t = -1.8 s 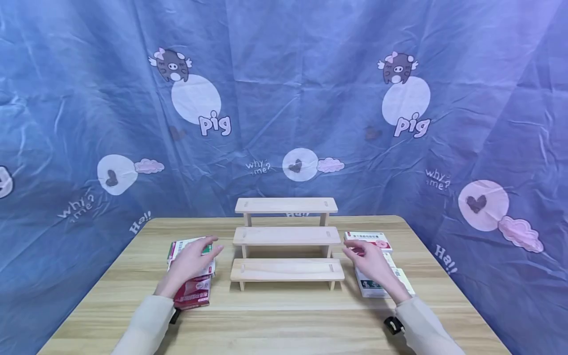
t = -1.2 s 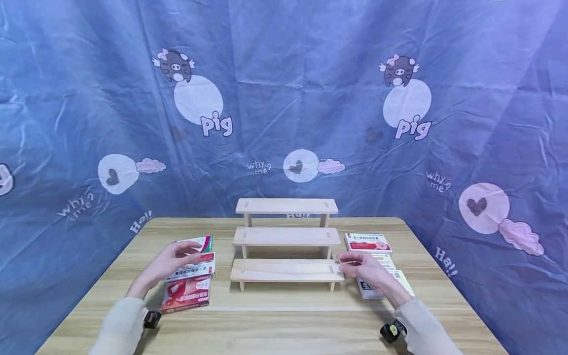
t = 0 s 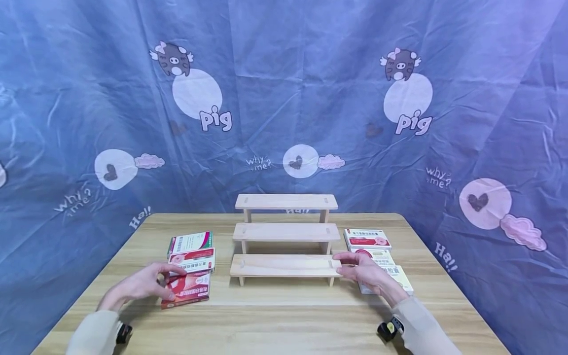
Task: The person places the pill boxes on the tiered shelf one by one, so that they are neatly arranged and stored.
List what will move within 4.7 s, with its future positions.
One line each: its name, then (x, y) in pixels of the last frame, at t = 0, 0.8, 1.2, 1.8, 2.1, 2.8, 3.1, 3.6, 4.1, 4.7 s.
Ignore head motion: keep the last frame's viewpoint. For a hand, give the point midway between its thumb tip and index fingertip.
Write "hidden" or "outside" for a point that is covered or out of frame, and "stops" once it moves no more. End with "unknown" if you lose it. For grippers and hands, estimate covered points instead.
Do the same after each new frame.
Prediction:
red pill box: (186, 289) (186, 289) (186, 291) (186, 285) (189, 271) (194, 247) (200, 241) (209, 225) (219, 213) (242, 200)
left hand: (182, 290) (179, 292) (175, 298) (176, 292) (178, 277) (183, 250) (188, 242) (197, 229) (208, 220) (232, 208)

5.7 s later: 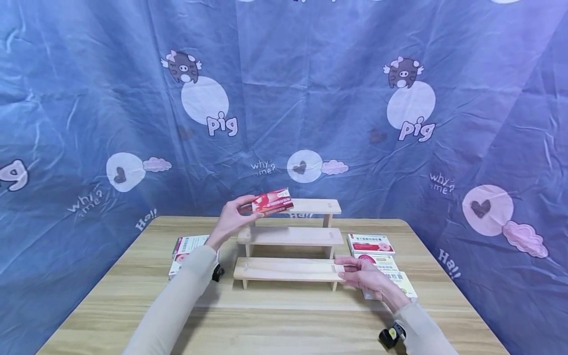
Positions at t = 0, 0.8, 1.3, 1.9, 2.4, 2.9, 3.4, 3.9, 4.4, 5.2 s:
red pill box: (272, 202) (291, 204) (297, 203) (305, 203) (307, 203) (310, 203) stops
left hand: (263, 207) (284, 207) (292, 207) (301, 205) (303, 204) (305, 203) (305, 202) (307, 202) (308, 202) (302, 198)

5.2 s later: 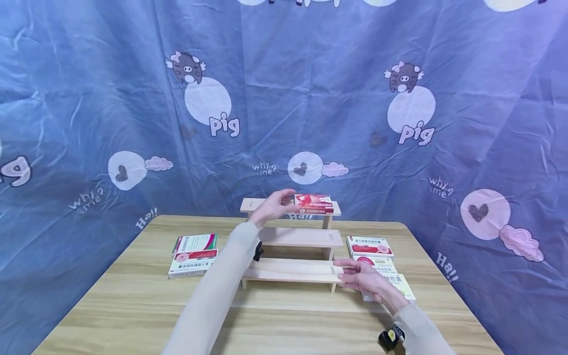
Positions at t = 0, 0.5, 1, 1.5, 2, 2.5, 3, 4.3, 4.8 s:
left hand: (303, 200) (283, 201) (259, 209) (240, 221) (220, 234) (206, 247) (197, 258) (190, 269) (190, 270)

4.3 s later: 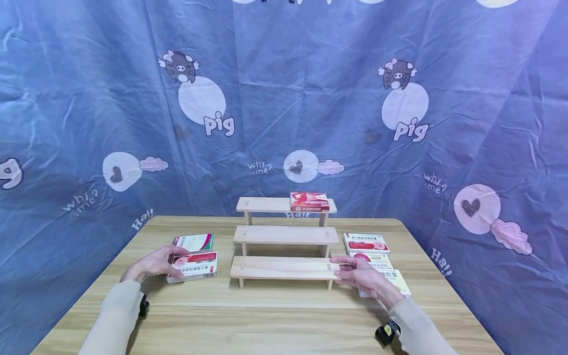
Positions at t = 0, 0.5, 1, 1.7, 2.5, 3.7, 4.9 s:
white pill box with red graphic: (193, 266) (196, 266) (199, 244) (203, 218) (223, 207) (252, 202) (267, 202)
left hand: (187, 269) (187, 271) (189, 250) (192, 225) (213, 213) (243, 205) (257, 200)

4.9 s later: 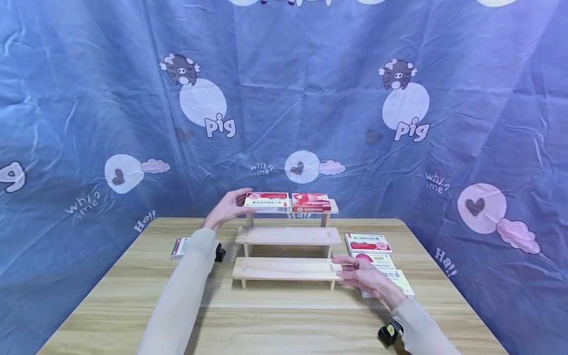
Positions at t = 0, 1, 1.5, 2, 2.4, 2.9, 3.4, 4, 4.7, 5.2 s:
white, green and magenta pill box: (182, 247) (182, 247) (182, 247) (182, 247) (182, 247) (194, 245) (196, 247) (199, 248) (208, 237) (217, 234)
left hand: (258, 200) (243, 202) (220, 220) (202, 238) (193, 244) (191, 248) (190, 253) (189, 255) (194, 245) (201, 242)

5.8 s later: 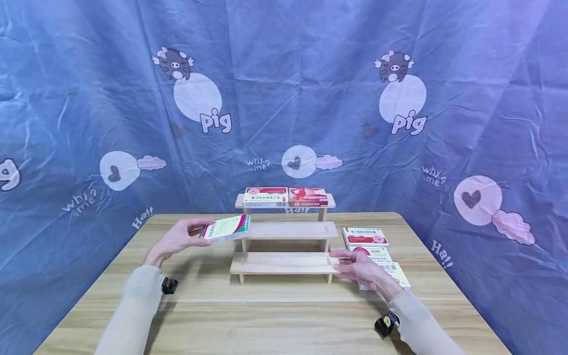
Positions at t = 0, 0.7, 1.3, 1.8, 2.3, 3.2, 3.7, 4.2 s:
white, green and magenta pill box: (226, 229) (248, 228) (260, 227) stops
left hand: (214, 234) (237, 231) (246, 232) (247, 232) (246, 233) (241, 224) (227, 236) (236, 260)
right hand: (340, 264) (339, 264) (339, 265) (340, 264) (339, 264) (344, 265) (358, 259) (380, 261)

